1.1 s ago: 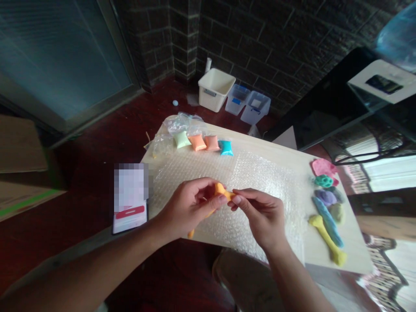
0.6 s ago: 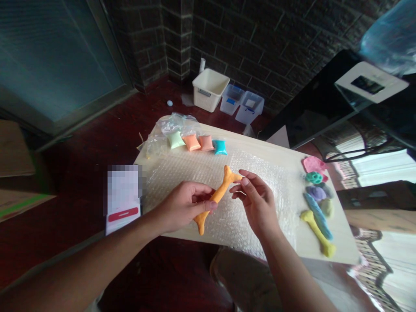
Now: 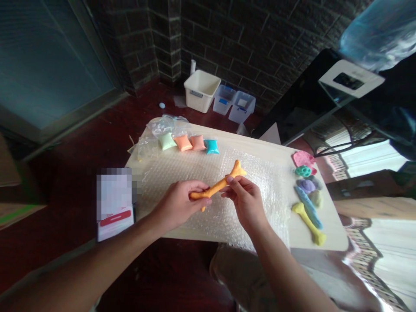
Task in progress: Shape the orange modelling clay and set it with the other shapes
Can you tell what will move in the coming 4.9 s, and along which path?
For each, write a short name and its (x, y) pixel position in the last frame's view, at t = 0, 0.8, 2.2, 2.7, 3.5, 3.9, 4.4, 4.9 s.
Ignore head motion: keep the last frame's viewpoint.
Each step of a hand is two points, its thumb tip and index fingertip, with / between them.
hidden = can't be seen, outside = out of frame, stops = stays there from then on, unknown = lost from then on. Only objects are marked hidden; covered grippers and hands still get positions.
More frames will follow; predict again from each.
orange clay bone: (218, 186) (222, 182) (265, 188) (268, 189) (267, 179) (257, 173) (262, 171) (270, 175)
left hand: (213, 201)/(213, 193) (220, 195)/(208, 179) (270, 200)/(255, 183) (285, 202)/(263, 188) (282, 193)/(263, 179) (279, 189)/(257, 172) (289, 184)/(262, 174) (298, 184)/(271, 174)
right hand: (227, 177)/(227, 183) (229, 176)/(223, 179) (279, 190)/(261, 187) (261, 183)/(259, 184) (262, 174)/(260, 174) (254, 179)/(251, 170) (253, 181)/(252, 178) (261, 180)/(259, 178)

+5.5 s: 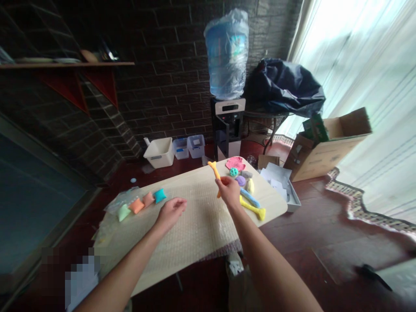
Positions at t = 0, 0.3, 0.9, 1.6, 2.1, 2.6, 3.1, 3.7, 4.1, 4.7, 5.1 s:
orange clay bone: (218, 178) (224, 167) (217, 163) (217, 168) (217, 167) (217, 168) (217, 170) stops
left hand: (189, 203)/(185, 204) (169, 215)/(168, 218) (184, 202)/(186, 203) (184, 208)/(186, 205) (187, 209)/(187, 196) (184, 214)/(186, 200) (184, 214)/(185, 201) (181, 215)/(182, 201) (157, 217)/(164, 213) (154, 203)/(155, 194) (162, 198)/(164, 195)
right hand: (217, 178)/(216, 181) (223, 166)/(224, 168) (218, 165)/(219, 164) (218, 169)/(223, 165) stops

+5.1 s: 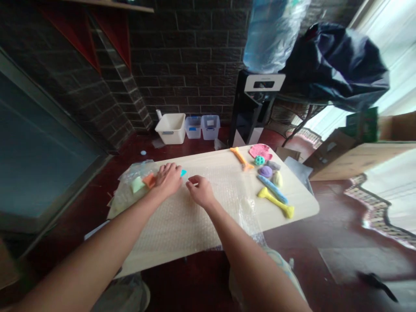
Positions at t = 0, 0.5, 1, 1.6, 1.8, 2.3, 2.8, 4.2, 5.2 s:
blue clay packet: (181, 173) (162, 200) (156, 211) (162, 210) (163, 213) (159, 211) (166, 216) (160, 207) (161, 203)
left hand: (181, 176)/(183, 174) (172, 200)/(171, 196) (169, 215)/(166, 200) (171, 217)/(173, 202) (172, 219)/(174, 203) (169, 218)/(173, 202) (175, 222)/(178, 205) (163, 213)/(164, 221) (162, 214)/(160, 220)
right hand: (188, 182)/(187, 182) (169, 197)/(171, 200) (162, 206)/(169, 211) (171, 205)/(172, 210) (169, 207)/(173, 210) (165, 203)/(170, 209) (170, 219)/(175, 218) (168, 215)/(173, 223) (173, 209)/(176, 216)

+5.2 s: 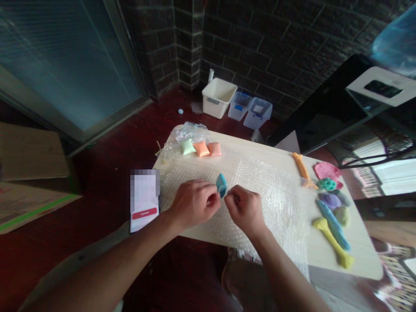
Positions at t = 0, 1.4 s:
blue clay packet: (222, 185) (215, 209)
left hand: (217, 197)/(212, 201) (213, 214)/(211, 208)
right hand: (228, 196)/(229, 205) (224, 203)/(221, 207)

